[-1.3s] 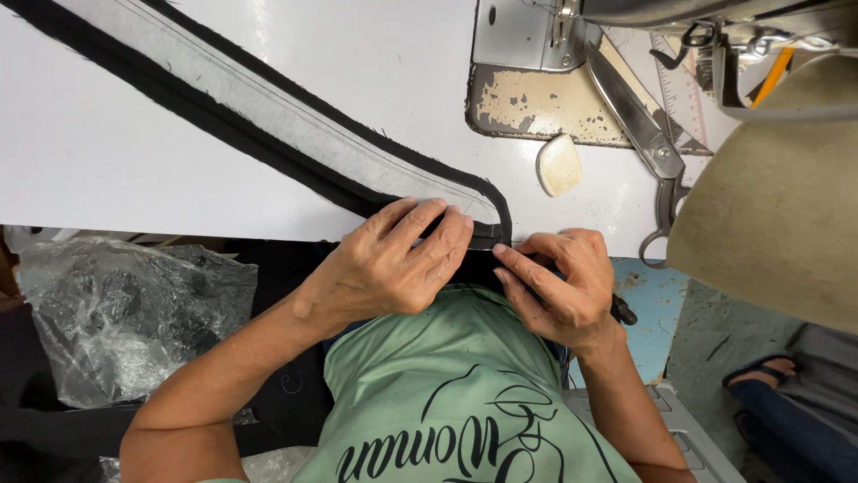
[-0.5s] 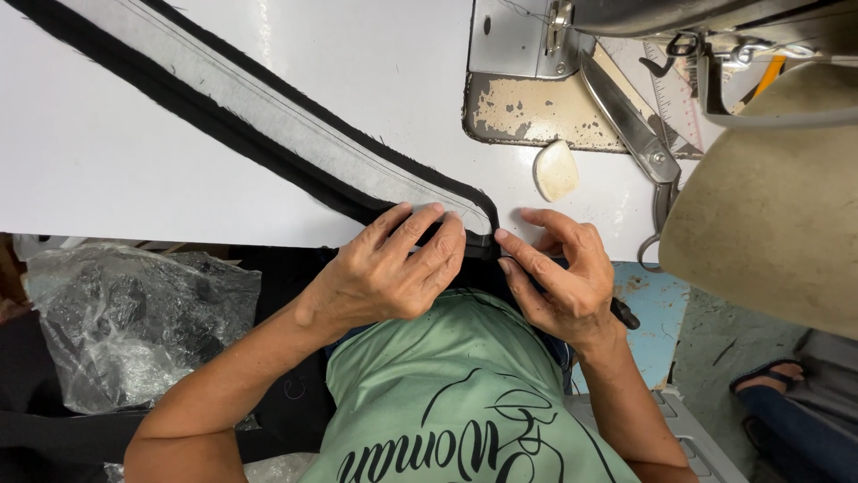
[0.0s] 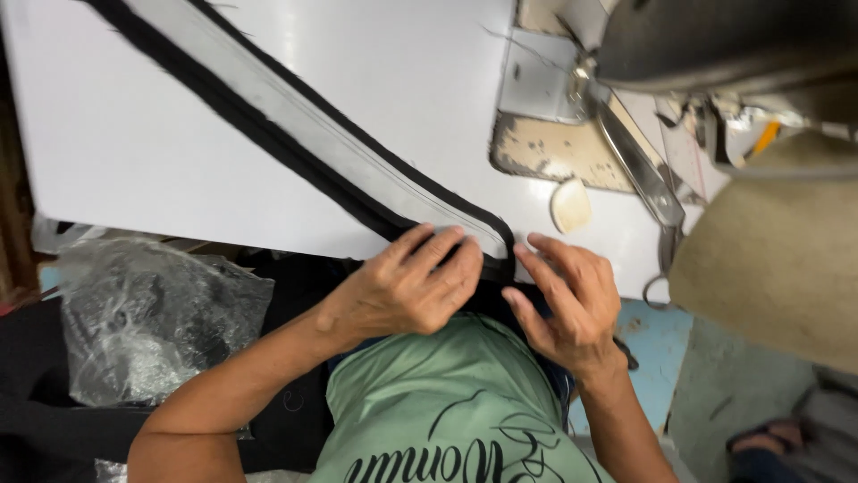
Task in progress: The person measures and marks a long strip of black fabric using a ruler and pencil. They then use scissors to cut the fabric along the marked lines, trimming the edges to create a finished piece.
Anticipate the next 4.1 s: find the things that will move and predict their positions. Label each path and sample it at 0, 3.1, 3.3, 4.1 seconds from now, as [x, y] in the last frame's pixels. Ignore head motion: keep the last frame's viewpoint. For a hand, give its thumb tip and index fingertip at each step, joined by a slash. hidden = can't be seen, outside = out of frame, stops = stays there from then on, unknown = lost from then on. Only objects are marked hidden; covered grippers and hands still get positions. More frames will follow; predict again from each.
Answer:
long black fabric strip with white interfacing: [261, 91] [287, 99] [293, 108] [285, 76]
left hand: [475, 272]/[477, 256] outside outside unknown

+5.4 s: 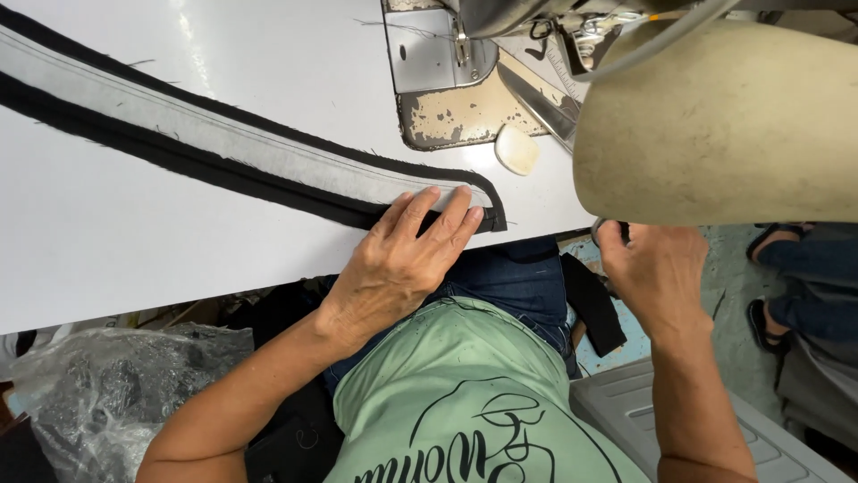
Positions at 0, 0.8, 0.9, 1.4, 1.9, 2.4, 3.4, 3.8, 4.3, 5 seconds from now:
long black fabric strip with white interfacing: [181, 123] [210, 137] [211, 133] [216, 134] [206, 128] [218, 128] [210, 131] [196, 132] [201, 129] [206, 130]
large metal scissors: [560, 129] [611, 290] [586, 310] [544, 324] [533, 313] [532, 315] [544, 295] [560, 283] [559, 278] [569, 254]
right hand: [617, 225]/[624, 232] [653, 375]/[652, 343] [638, 392]/[635, 366] [617, 389]/[578, 382] [553, 391]/[548, 370] [552, 396]/[556, 370] [576, 369]/[576, 345] [609, 352]/[599, 327] [610, 342]/[601, 315] [634, 312]/[618, 282]

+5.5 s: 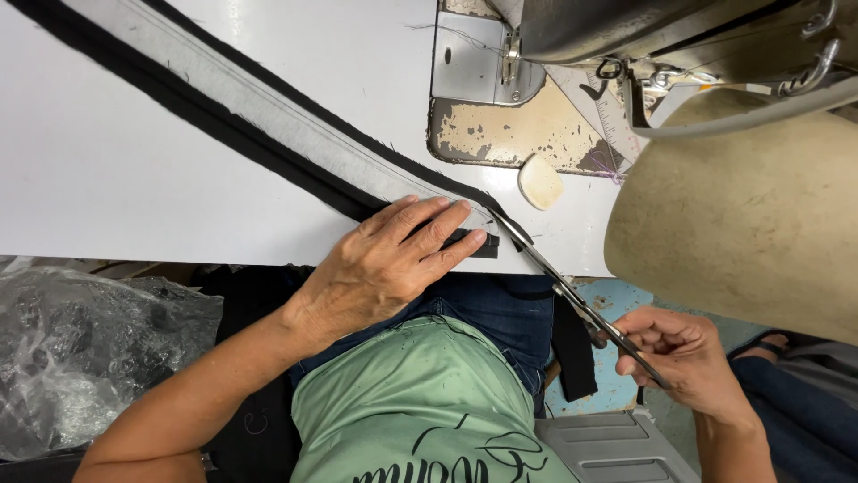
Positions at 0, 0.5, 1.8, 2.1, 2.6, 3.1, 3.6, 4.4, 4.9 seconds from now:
long black fabric strip with white interfacing: [228, 94] [255, 73] [249, 65] [244, 52] [213, 9] outside outside outside outside
large metal scissors: [566, 291] [506, 279] [487, 262] [474, 249] [460, 229] [461, 223] [449, 206] [448, 210] [440, 202]
left hand: [436, 234]/[478, 231] [362, 170]/[400, 171] [376, 185]/[344, 134] [365, 167]/[333, 115] [346, 142]/[315, 86] [341, 138]/[310, 81] [338, 139]/[301, 65] [256, 77]/[278, 53] [280, 85]/outside
right hand: [622, 351]/[612, 332] [581, 338]/[553, 326] [530, 336]/[523, 319] [518, 325]/[510, 307] [505, 301]/[497, 285] [507, 297]/[499, 281] [498, 277]/[492, 262] [491, 278]/[495, 269] [491, 273]/[487, 263]

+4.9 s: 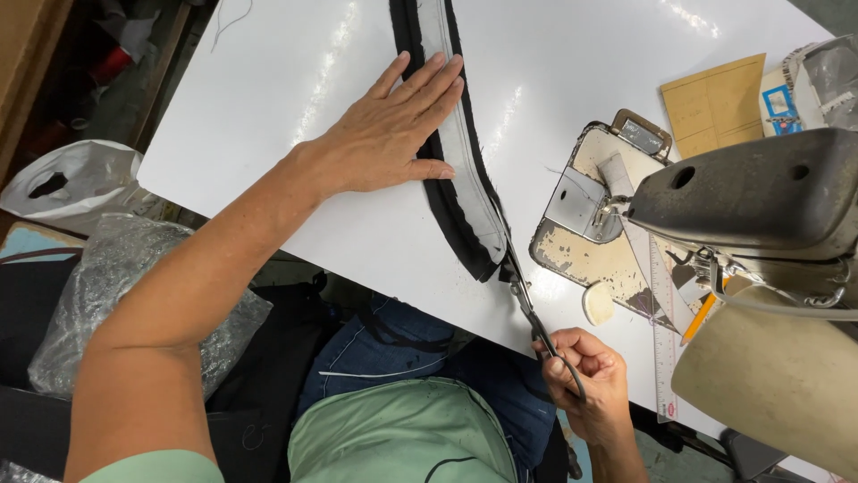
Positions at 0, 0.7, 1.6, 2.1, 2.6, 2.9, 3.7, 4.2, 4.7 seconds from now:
long black fabric strip with white interfacing: [440, 101] [437, 100] [438, 101] [436, 103] [436, 103] [435, 98] [433, 92] [431, 90] [429, 85]
large metal scissors: [520, 288] [528, 305] [528, 294] [515, 273] [509, 270] [508, 270] [502, 270] [498, 260] [497, 263]
left hand: [454, 171]/[466, 81] [454, 176]/[465, 77] [453, 178]/[464, 78] [452, 180]/[461, 78] [451, 181]/[461, 79] [451, 180]/[461, 79] [452, 169]/[463, 78] [440, 146]/[461, 86] [439, 145]/[459, 86]
right hand: [550, 357]/[542, 349] [589, 373]/[550, 361] [589, 355]/[554, 347] [561, 335]/[536, 325] [536, 338]/[527, 325] [531, 336]/[524, 323] [515, 337]/[511, 326] [512, 327]/[507, 317] [501, 313]/[499, 304]

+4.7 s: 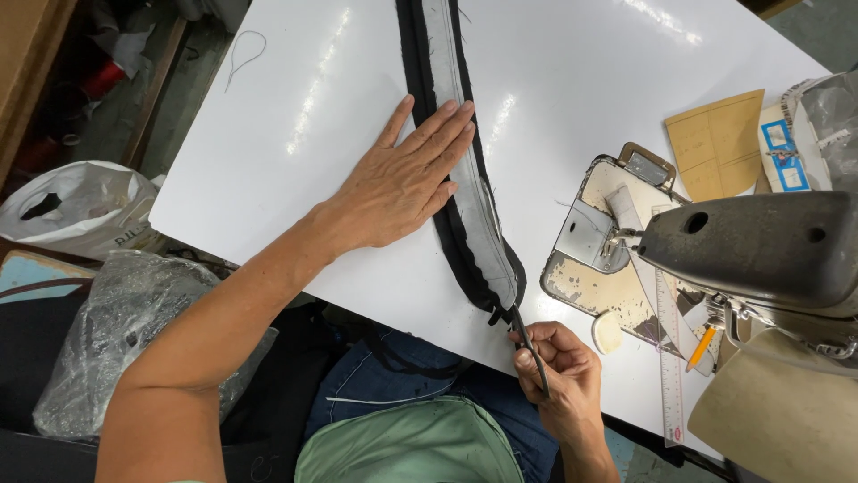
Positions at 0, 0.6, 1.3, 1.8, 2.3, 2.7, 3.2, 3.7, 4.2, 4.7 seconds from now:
long black fabric strip with white interfacing: [445, 127] [440, 110] [445, 118] [449, 135] [448, 135] [447, 137] [447, 134] [447, 132] [445, 132] [463, 203]
large metal scissors: [511, 298] [505, 270] [500, 264] [505, 277] [501, 263] [495, 264] [490, 234] [486, 229] [482, 208] [504, 271]
left hand: [455, 186]/[475, 129] [453, 185]/[474, 126] [456, 196]/[477, 141] [455, 165]/[476, 74] [454, 162]/[473, 63] [455, 162]/[473, 61] [453, 163]/[472, 61] [452, 162]/[472, 59] [453, 163]/[471, 61] [463, 193]/[484, 139]
right hand: [517, 350]/[513, 339] [510, 324]/[511, 320] [502, 332]/[508, 331] [512, 356]/[518, 353] [506, 329]/[513, 324] [497, 329]/[506, 325] [490, 295]/[499, 293] [484, 289]/[492, 289] [475, 269]/[486, 270] [498, 346]/[516, 337]

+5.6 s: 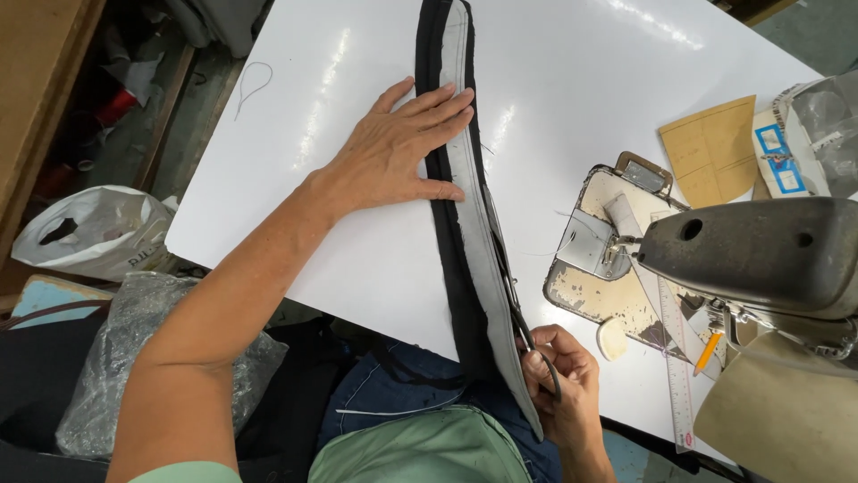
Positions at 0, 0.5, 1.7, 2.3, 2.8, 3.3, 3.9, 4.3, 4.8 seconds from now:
long black fabric strip with white interfacing: [466, 215] [467, 216] [465, 215] [462, 218] [461, 219] [481, 300] [479, 298] [479, 295] [468, 284]
large metal scissors: [511, 286] [505, 270] [494, 226] [491, 224] [489, 223] [509, 300] [506, 299] [503, 296] [491, 283]
left hand: [463, 196]/[473, 108] [463, 195]/[472, 107] [463, 197]/[469, 89] [464, 197]/[465, 85] [463, 196]/[470, 88] [438, 200]/[502, 175] [454, 197]/[472, 144] stops
right hand: [529, 353]/[524, 346] [504, 337]/[514, 333] [495, 285]/[506, 291] [496, 284]/[504, 287] [483, 284]/[499, 289] [514, 375]/[522, 371] [510, 370]/[524, 365] [512, 365]/[514, 363] [496, 350]/[502, 352]

